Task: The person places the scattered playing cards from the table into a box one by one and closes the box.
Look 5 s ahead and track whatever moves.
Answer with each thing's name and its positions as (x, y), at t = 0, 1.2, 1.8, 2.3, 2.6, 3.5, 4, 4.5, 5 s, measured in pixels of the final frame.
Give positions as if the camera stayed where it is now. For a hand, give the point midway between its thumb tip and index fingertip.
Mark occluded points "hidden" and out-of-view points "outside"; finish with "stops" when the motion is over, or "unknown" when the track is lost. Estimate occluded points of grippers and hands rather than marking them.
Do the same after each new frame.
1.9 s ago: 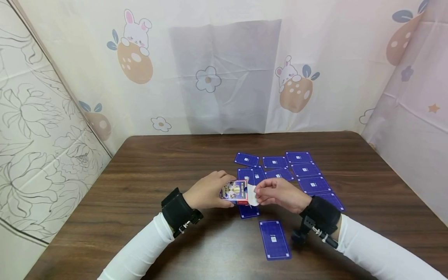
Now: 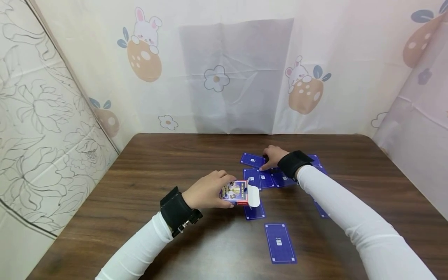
blue-backed playing card: (253, 160) (255, 160) (255, 159) (254, 158) (253, 159) (256, 175) (259, 183) (258, 189) (259, 191)
right hand: (269, 163) (272, 162) (271, 161) (270, 160) (269, 161) (273, 177) (276, 186) (276, 191) (277, 194)

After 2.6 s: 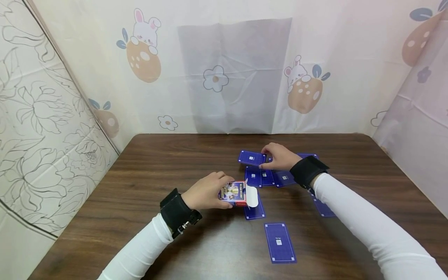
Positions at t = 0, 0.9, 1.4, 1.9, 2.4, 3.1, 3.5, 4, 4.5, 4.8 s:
blue-backed playing card: (252, 159) (255, 175) (258, 183) (257, 188) (258, 190) (251, 193) (247, 193) (244, 193) (243, 194) hidden
right hand: (269, 161) (273, 177) (276, 186) (276, 191) (277, 193) (267, 196) (260, 195) (257, 195) stops

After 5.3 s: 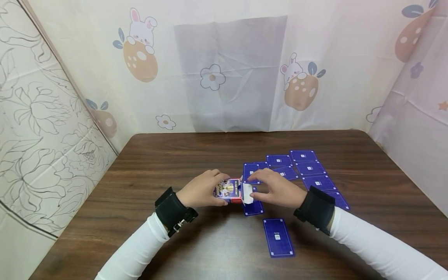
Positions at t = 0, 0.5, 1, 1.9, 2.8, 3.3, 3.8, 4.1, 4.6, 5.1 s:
playing card box: (228, 190) (219, 189) (215, 190) (216, 192) (216, 190) (217, 191) (218, 191) (220, 190) (223, 188) (226, 189)
blue-backed playing card: (253, 205) (253, 205) (253, 205) (253, 205) (252, 200) (258, 197) (261, 191) (258, 181) (252, 185) (252, 186)
left hand: (236, 192) (226, 192) (221, 192) (222, 194) (222, 193) (224, 193) (225, 194) (226, 193) (230, 191) (234, 192)
right hand: (256, 190) (261, 199) (261, 202) (260, 202) (260, 201) (272, 185) (281, 186) (282, 182) (277, 188) (275, 188)

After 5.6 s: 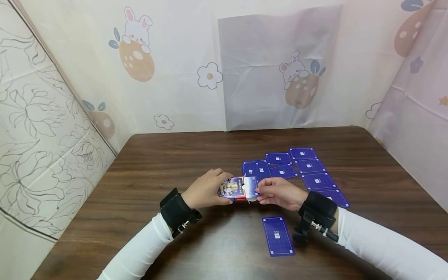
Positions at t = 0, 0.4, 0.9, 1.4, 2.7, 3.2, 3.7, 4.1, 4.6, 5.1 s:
blue-backed playing card: (277, 236) (277, 236) (277, 236) (277, 236) (277, 236) (277, 232) (279, 233) (281, 230) (273, 204) (266, 187)
right hand: (265, 190) (258, 193) (258, 192) (262, 191) (278, 232) (281, 232) (280, 228) (285, 214) (293, 195) (289, 187)

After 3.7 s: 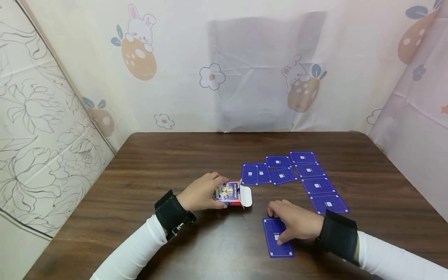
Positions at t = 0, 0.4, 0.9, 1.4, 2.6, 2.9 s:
blue-backed playing card: (278, 237) (281, 234) (273, 207) (266, 190) (262, 193) (256, 195)
right hand: (280, 231) (285, 218) (293, 199) (289, 190) (284, 194) (280, 196)

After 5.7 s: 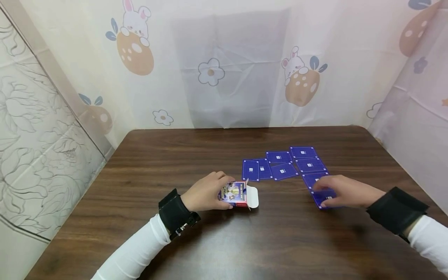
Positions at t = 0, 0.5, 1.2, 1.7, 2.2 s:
blue-backed playing card: (328, 198) (328, 198) (332, 199) (321, 195) (286, 197)
right hand: (325, 200) (337, 201) (339, 199) (334, 189) (300, 190)

